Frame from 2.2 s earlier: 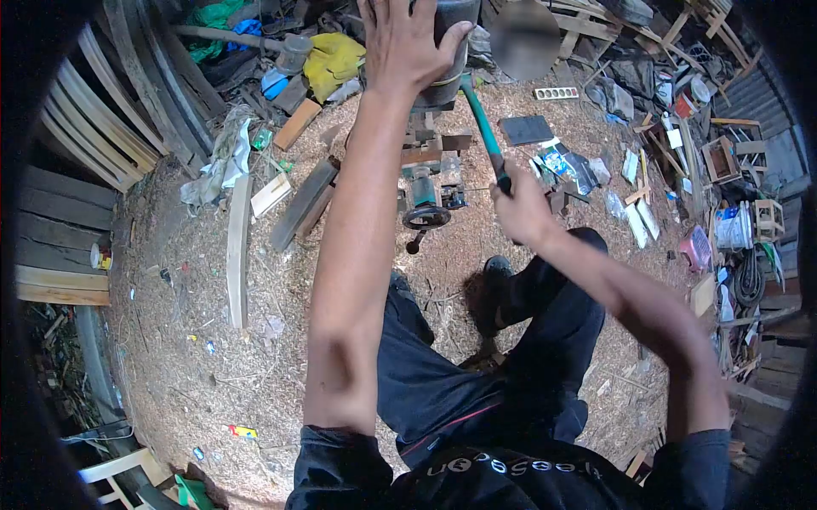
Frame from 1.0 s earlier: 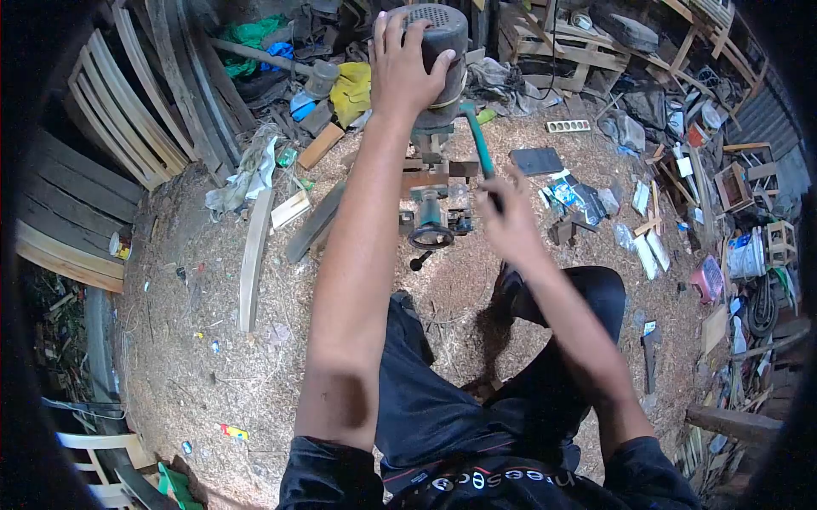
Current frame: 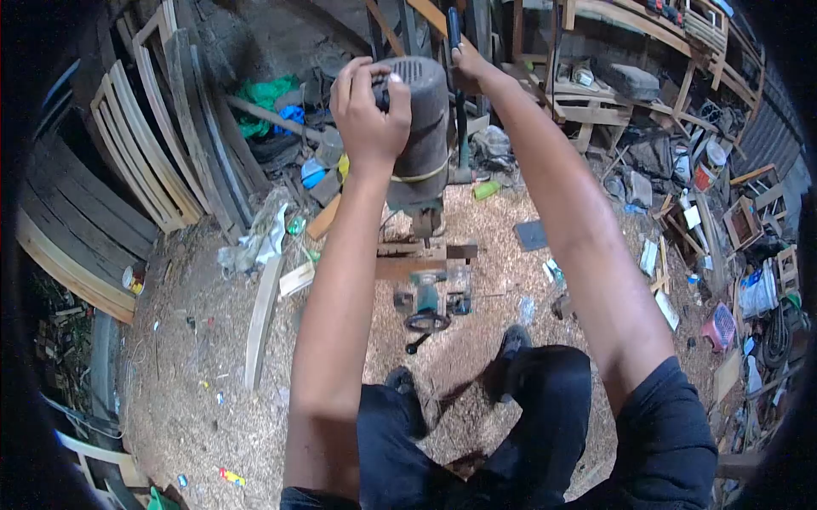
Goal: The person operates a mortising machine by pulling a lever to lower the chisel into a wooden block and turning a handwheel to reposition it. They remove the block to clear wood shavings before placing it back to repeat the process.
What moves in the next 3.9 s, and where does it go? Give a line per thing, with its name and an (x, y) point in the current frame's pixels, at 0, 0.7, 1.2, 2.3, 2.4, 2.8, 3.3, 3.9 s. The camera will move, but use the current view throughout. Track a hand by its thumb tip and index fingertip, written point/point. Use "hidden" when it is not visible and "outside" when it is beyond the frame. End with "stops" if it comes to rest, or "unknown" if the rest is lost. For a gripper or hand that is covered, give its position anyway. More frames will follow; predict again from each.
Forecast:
short black lever with ball knob: (416, 343) (417, 341) (418, 339) (411, 340) (408, 342) (374, 379) hidden hidden
wooden block: (408, 250) (408, 250) (408, 250) (392, 254) (392, 256) (385, 255) stops
left hand: (396, 79)/(385, 73) (412, 334)/(390, 315) (417, 339)/(404, 308) (401, 344)/(395, 326) (394, 334)/(388, 316) (375, 119)/(349, 97) (389, 76)/(385, 58) (392, 93)/(393, 80)
right hand: (451, 50)/(456, 49) (456, 316)/(461, 301) (430, 336)/(435, 305) (428, 337)/(431, 306) (428, 328)/(433, 300) (461, 114)/(461, 114) (424, 18)/(477, 20) outside/(448, 20)

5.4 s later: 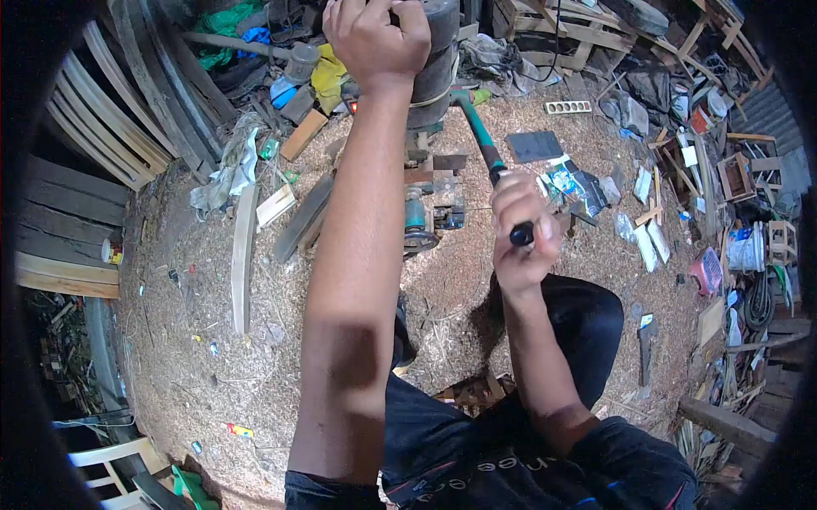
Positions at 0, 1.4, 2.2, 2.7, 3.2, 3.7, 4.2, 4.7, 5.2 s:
long green lever with black grip: (490, 153) (476, 174) (473, 187) (482, 168) (485, 21) outside (468, 21) stops
black handwheel: (419, 241) (415, 243) (410, 246) (414, 246) (410, 250) (410, 250) (410, 250) (408, 257) (404, 250)
grey cylindrical mortiser motor head: (431, 57) (412, 60) (419, 71) (414, 57) (410, 33) (414, 27) (408, 35) stops
left hand: outside (411, 249)/(406, 234) (428, 259)/(431, 240) (414, 235)/(413, 212) (364, 41)/(326, 16) outside (335, 130)/(313, 115) (386, 274)/(381, 265) (383, 278)/(377, 273)
right hand: (541, 227)/(505, 235) (475, 243)/(486, 223) (466, 256)/(481, 235) (483, 236)/(486, 224) outside outside (496, 63)/(488, 69) (428, 250)/(436, 230) (427, 242)/(430, 233)

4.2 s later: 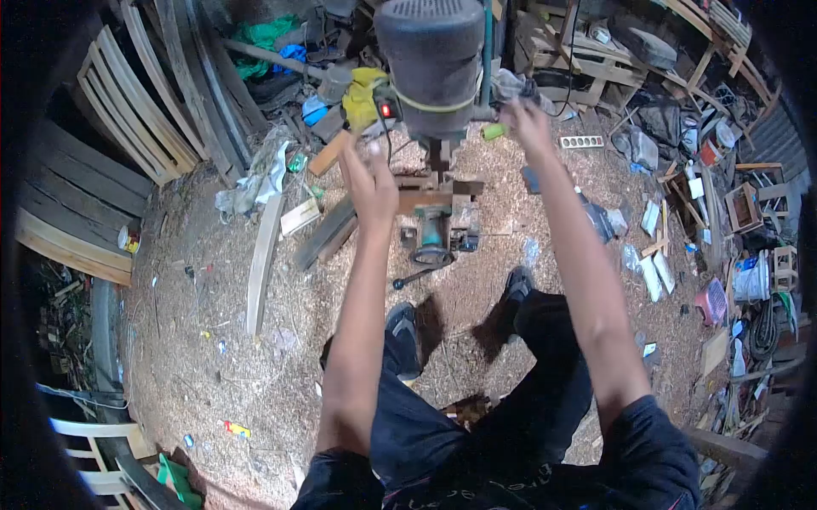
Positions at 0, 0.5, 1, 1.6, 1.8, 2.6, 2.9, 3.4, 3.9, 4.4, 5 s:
long green lever with black grip: (488, 45) (488, 45) (488, 45) (488, 45) (488, 45) (486, 26) (491, 23) (499, 48) (511, 60) (522, 138) (518, 136)
grey cylindrical mortiser motor head: (431, 61) (431, 61) (431, 61) (431, 61) (431, 61) (450, 66) (455, 66) (454, 66) (453, 72) (453, 78) (457, 84)
wooden block: (414, 182) (414, 182) (400, 190) (400, 189) (400, 193) hidden hidden hidden hidden hidden hidden
left hand: (377, 145)/(358, 131) (402, 286)/(398, 278) (399, 291)/(393, 286) (393, 288)/(392, 285) (389, 279)/(383, 273) outside (431, 1)/outside (434, 15)/(438, 14) (434, 22)/(439, 21) (433, 30)/(440, 33) (435, 29)/(442, 36)
right hand: (512, 99)/(506, 104) (443, 265)/(452, 248) (443, 258)/(446, 250) (442, 256)/(444, 249) (445, 261)/(447, 250) outside outside outside (531, 8)/(516, 36) (558, 85)/(527, 128) (511, 147)/(529, 165)

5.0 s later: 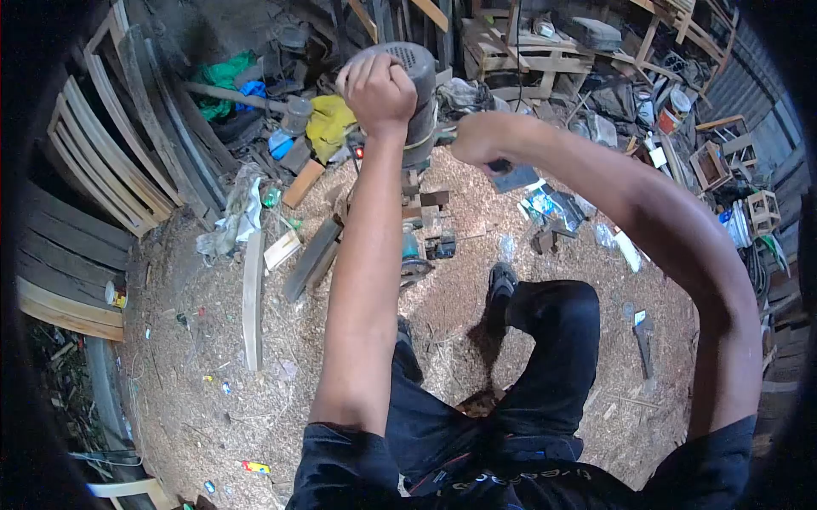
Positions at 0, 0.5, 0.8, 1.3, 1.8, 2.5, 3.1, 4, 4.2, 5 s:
long green lever with black grip: (475, 145) (462, 206) (459, 215) (456, 220) (474, 159) (439, 48) (439, 70) stops
grey cylindrical mortiser motor head: (415, 105) (418, 116) (419, 119) (419, 121) (406, 101) (392, 93) (391, 85) (391, 85) (391, 85) (404, 86)
left hand: (391, 63)/(397, 67) (395, 78)/(402, 82) (397, 91)/(408, 88) (398, 97)/(408, 100) (397, 83)/(404, 74) (353, 38)/(362, 38) (332, 164)/(332, 155) (399, 301)/(381, 294) (395, 300)/(379, 293) (394, 25)/(383, 16)
right hand: (469, 158)/(487, 171) (467, 259)/(474, 230) (462, 271)/(473, 244) (459, 277)/(470, 251) (476, 170)/(475, 176) outside (456, 102)/(460, 102) (447, 279)/(451, 273) (448, 270)/(449, 263) (446, 6)/(442, 17)

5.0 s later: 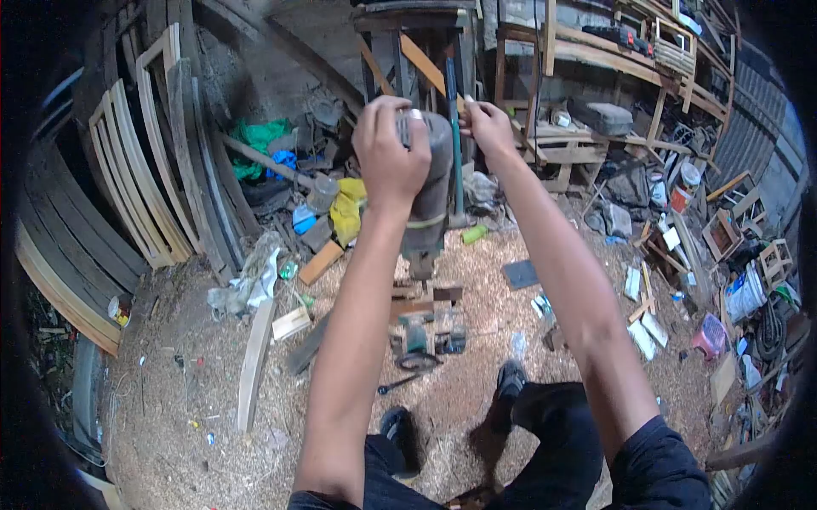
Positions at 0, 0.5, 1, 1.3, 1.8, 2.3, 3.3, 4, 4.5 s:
long green lever with black grip: (456, 134) (459, 148) (472, 276) (468, 297) (466, 309) (468, 309) (463, 186) (459, 194) (463, 194)
grey cylindrical mortiser motor head: (425, 178) (433, 181) (432, 196) (432, 202) (435, 202) (431, 210) (412, 191) (413, 204) (413, 204)
left hand: (413, 116)/(404, 106) (405, 132)/(411, 119) (409, 160)/(417, 157) (412, 168)/(417, 168) (416, 174)/(417, 174) (417, 176)/(421, 172) (377, 314)/(370, 305) (393, 387)/(388, 387) (399, 389)/(393, 385)
right hand: (466, 97)/(463, 109) (461, 31)/(445, 62) (494, 321)/(485, 330) (475, 367)/(481, 329) (464, 364)/(476, 351) (469, 363)/(481, 346) (470, 114)/(477, 110) (468, 145)/(478, 134) (449, 330)/(459, 312)

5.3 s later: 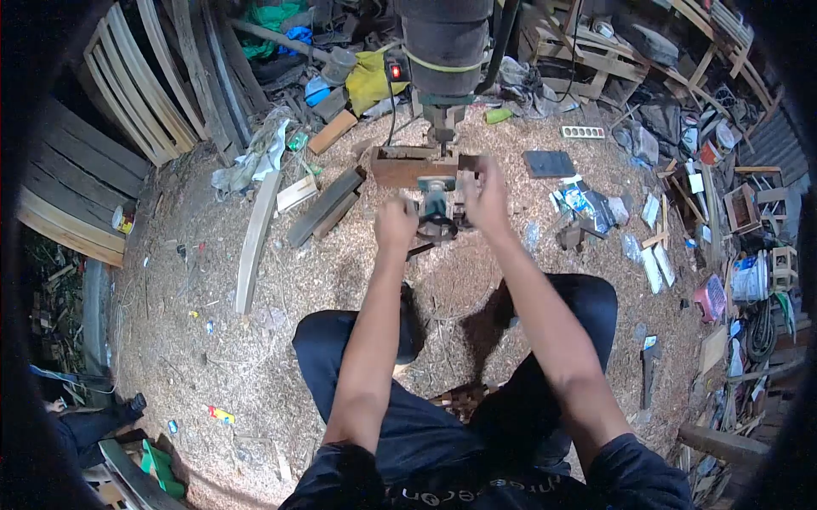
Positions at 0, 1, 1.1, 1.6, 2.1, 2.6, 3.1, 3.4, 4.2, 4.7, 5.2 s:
long green lever with black grip: (503, 36) (528, 44) (529, 82) (522, 121) (490, 170) (487, 179) (486, 181) (486, 173) (524, 27) (514, 15) (508, 21)
grey cylindrical mortiser motor head: (444, 41) (457, 37) (457, 40) (451, 48) (444, 64) (443, 78) (443, 78) (444, 68) (441, 39) stops
wooden block: (412, 153) (412, 153) (412, 153) (412, 153) (412, 153) (412, 153) (412, 153) (412, 153) (420, 153) (429, 151) (429, 151)
left hand: (410, 209)/(407, 205) outside (480, 4)/outside (455, 56)/outside (425, 220)/(412, 201) (428, 246)/(410, 220) (431, 252)/(407, 224) (432, 248)/(407, 220) (421, 165)/(405, 134) (427, 56)/(414, 25) (413, 71)/(400, 44)
right hand: (468, 177)/(484, 158) (550, 7)/(528, 26) (549, 50)/(521, 54) (521, 141)/(529, 147) (479, 228)/(490, 240) (476, 231)/(483, 242) (473, 232)/(480, 240) (474, 229)/(482, 232) outside/(532, 8) outside outside

